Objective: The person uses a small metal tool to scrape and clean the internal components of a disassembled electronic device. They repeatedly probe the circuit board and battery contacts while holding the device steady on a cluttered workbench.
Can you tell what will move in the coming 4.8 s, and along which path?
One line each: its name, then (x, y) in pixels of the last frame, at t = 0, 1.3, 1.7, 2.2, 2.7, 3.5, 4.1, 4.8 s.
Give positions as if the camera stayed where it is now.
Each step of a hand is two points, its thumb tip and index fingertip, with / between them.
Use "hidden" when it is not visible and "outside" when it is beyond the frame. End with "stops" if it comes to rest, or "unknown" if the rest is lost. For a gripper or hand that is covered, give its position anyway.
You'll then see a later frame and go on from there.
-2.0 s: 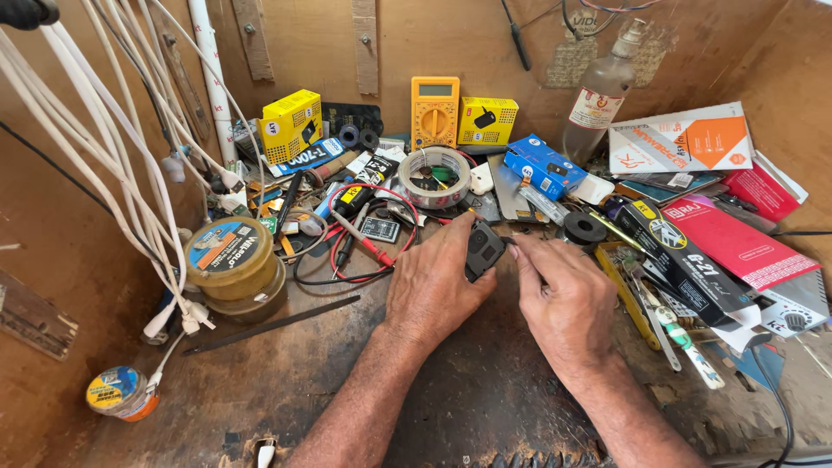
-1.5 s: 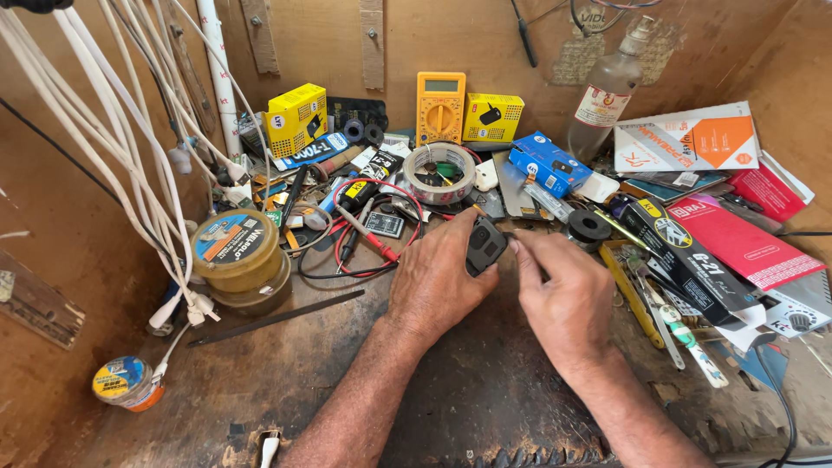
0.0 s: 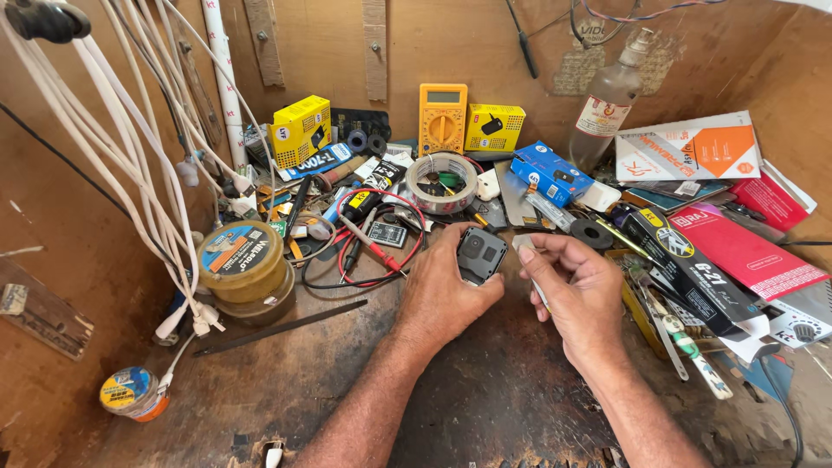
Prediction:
black phone body with circuit board: (481, 254) (484, 254) (480, 252) (479, 251) (462, 274) (458, 268) stops
black phone back housing frame: (481, 251) (483, 252) (480, 250) (479, 249) (461, 263) (452, 257) stops
flat metal pry tool: (534, 270) (526, 268) (512, 246) (537, 274) (526, 282) (500, 267) (506, 285) (525, 288)
left hand: (498, 276)/(469, 226) (502, 270)/(464, 223) (496, 276)/(459, 227) (499, 273)/(473, 227) (460, 220)/(459, 216) (447, 235)/(433, 214) (451, 236)/(436, 213) (439, 229)/(439, 219)
right hand: (527, 254)/(525, 243) (510, 254)/(515, 244) (506, 242)/(505, 240) (530, 236)/(524, 232) (515, 250)/(513, 246) (497, 270)/(498, 258) (492, 274)/(493, 261) (513, 260)/(508, 254)

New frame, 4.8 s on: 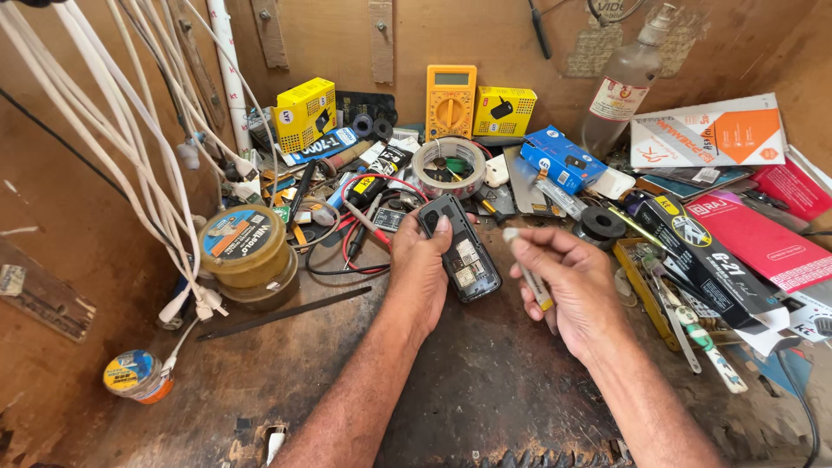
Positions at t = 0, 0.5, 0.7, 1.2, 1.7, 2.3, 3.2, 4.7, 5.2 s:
black phone body with circuit board: (464, 255) (460, 249) (461, 250) (468, 255) (467, 255) (462, 256) (457, 246) (495, 251) (493, 258)
black phone back housing frame: (459, 243) (454, 237) (457, 240) (464, 243) (462, 242) (458, 243) (450, 237) (491, 250) (495, 258)
flat metal pry tool: (533, 277) (544, 261) (535, 260) (512, 258) (518, 276) (518, 283) (543, 264) (568, 258) (557, 232)
left hand: (446, 216)/(445, 206) (436, 212)/(430, 199) (441, 214)/(427, 201) (453, 218)/(439, 202) (452, 217)/(439, 202) (444, 214)/(442, 201) (429, 210)/(428, 201) (519, 292)/(490, 208) (513, 287)/(490, 229)
right hand: (521, 248)/(516, 242) (514, 253)/(510, 251) (542, 237)/(519, 237) (504, 258)/(507, 243) (502, 262)/(505, 249) (499, 260)/(497, 255) (509, 265)/(520, 231) (522, 252)/(529, 224) (562, 239)/(541, 230)

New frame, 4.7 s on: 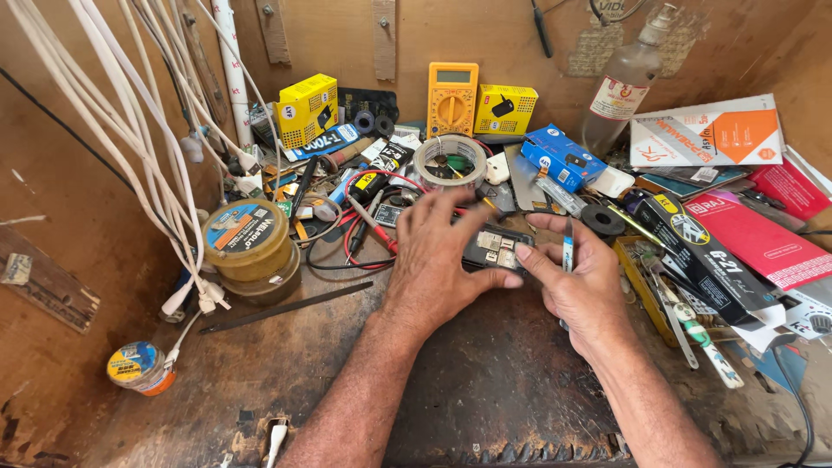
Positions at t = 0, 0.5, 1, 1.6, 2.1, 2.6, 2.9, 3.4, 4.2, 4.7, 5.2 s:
black phone back housing frame: (491, 247) (495, 255) (487, 254) (487, 254) (489, 256) (494, 247) (496, 246) (500, 241) (510, 253) stops
flat metal pry tool: (568, 256) (556, 230) (531, 249) (535, 260) (527, 258) (553, 279) (553, 279) (557, 270) (563, 261) stops
left hand: (519, 289)/(490, 206) (512, 285)/(490, 227) (502, 280)/(482, 228) (498, 280)/(481, 228) (500, 282)/(482, 232) (517, 274)/(492, 220) (516, 271)/(495, 217) (514, 272)/(500, 213) (513, 281)/(520, 223) (511, 284)/(512, 204) (514, 281)/(507, 195)
right hand: (522, 249)/(529, 222) (562, 237)/(541, 229) (525, 250)/(529, 233) (518, 254)/(522, 234) (518, 253)/(516, 239) (540, 244)/(525, 234) (540, 244)/(526, 235) (555, 229)/(546, 237) (538, 250)/(529, 246) (541, 249)/(541, 255) (545, 251)/(544, 253)

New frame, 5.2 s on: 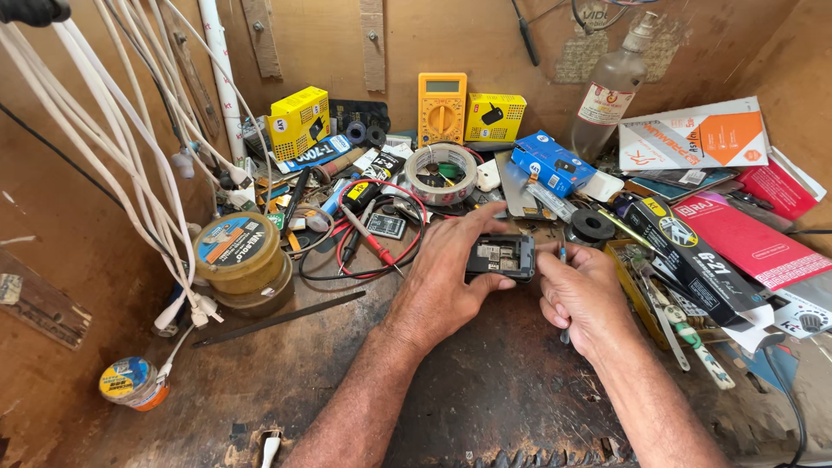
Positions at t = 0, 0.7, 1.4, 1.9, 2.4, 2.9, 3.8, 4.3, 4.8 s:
black phone body with circuit board: (498, 257) (473, 245) (480, 252) (477, 243) (494, 231) (499, 223) (467, 239) (467, 239) (461, 241)
black phone back housing frame: (502, 257) (465, 239) (448, 246) (431, 245) (414, 235) (446, 255) (454, 292) stops
flat metal pry tool: (563, 266) (549, 265) (530, 266) (545, 261) (570, 259) (570, 258) (541, 269) (539, 272) (530, 278)
left hand: (508, 287)/(498, 201) (436, 210)/(438, 214) (463, 228)/(432, 206) (439, 223)/(430, 203) (387, 206)/(412, 204) (435, 233)/(410, 188) (469, 237)/(465, 210) (479, 254)/(467, 217) (477, 244)/(472, 224)
right hand: (538, 255)/(537, 258) (517, 266)/(515, 259) (495, 279)/(498, 267) (513, 265)/(513, 257) (541, 252)/(539, 249) (543, 255)/(539, 250) (508, 269)/(507, 273) (507, 277)/(508, 287) (496, 287)/(500, 295)

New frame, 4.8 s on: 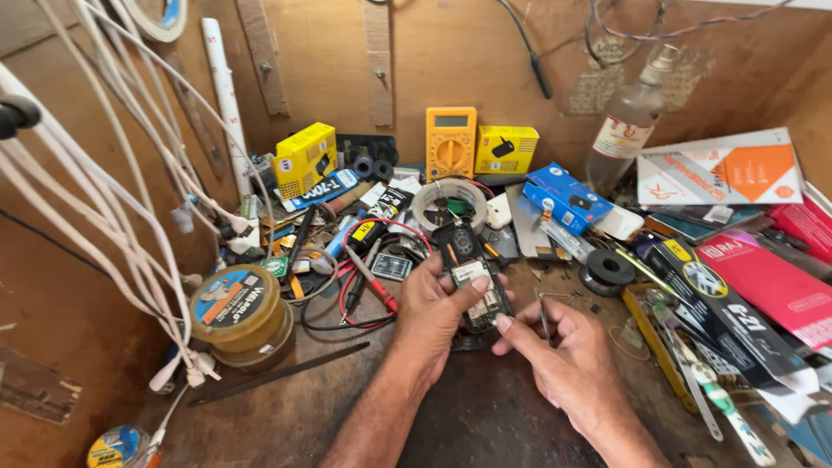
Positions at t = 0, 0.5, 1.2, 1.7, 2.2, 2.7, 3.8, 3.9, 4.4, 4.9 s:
black phone body with circuit board: (471, 276) (451, 259) (465, 268) (469, 264) (464, 261) (468, 261) (472, 264) stops
flat metal pry tool: (543, 316) (564, 301) (535, 306) (537, 304) (552, 289) (534, 293) (513, 290) (519, 285) (521, 295) (530, 307)
left hand: (487, 281)/(483, 258) (460, 265)/(455, 245) (460, 256)/(468, 243) (447, 250)/(470, 236) (444, 247)/(468, 233) (459, 260)/(469, 235) (463, 261)/(474, 238) (464, 262)/(473, 238) (466, 261)/(475, 237) (465, 264)/(470, 241)
right hand: (508, 324)/(511, 332) (531, 297)/(534, 303) (530, 310)/(538, 295) (533, 313)/(554, 310) (553, 297)/(555, 280) (513, 289)/(516, 267) (509, 288)/(506, 273) (523, 293)/(523, 275) (520, 297)/(521, 283) (523, 296)/(520, 294)

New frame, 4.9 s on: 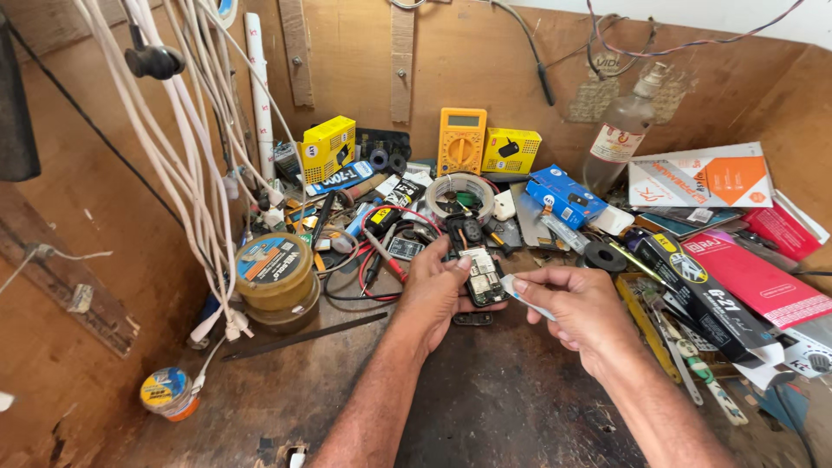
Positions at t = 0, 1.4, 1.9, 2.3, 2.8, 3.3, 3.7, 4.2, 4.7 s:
black phone body with circuit board: (476, 263) (468, 254) (483, 246) (507, 255) (510, 285) (498, 283) (498, 284) (499, 282) (508, 266)
flat metal pry tool: (528, 299) (544, 285) (539, 275) (581, 273) (568, 276) (549, 263) (554, 282) (555, 290) (548, 294)
left hand: (469, 256)/(473, 236) (464, 252)/(467, 237) (482, 253)/(475, 238) (517, 262)/(480, 232) (511, 320)/(499, 264) (510, 316)/(489, 253) (504, 313)/(490, 256) (505, 311)/(488, 255) (515, 294)/(493, 243)
right hand: (522, 288)/(519, 287) (530, 280)/(535, 266) (519, 273)/(517, 286) (549, 265)/(550, 267) (536, 280)/(526, 272) (556, 265)/(545, 261) (546, 276)/(550, 265) (545, 291)/(553, 286) (553, 267)/(561, 259)

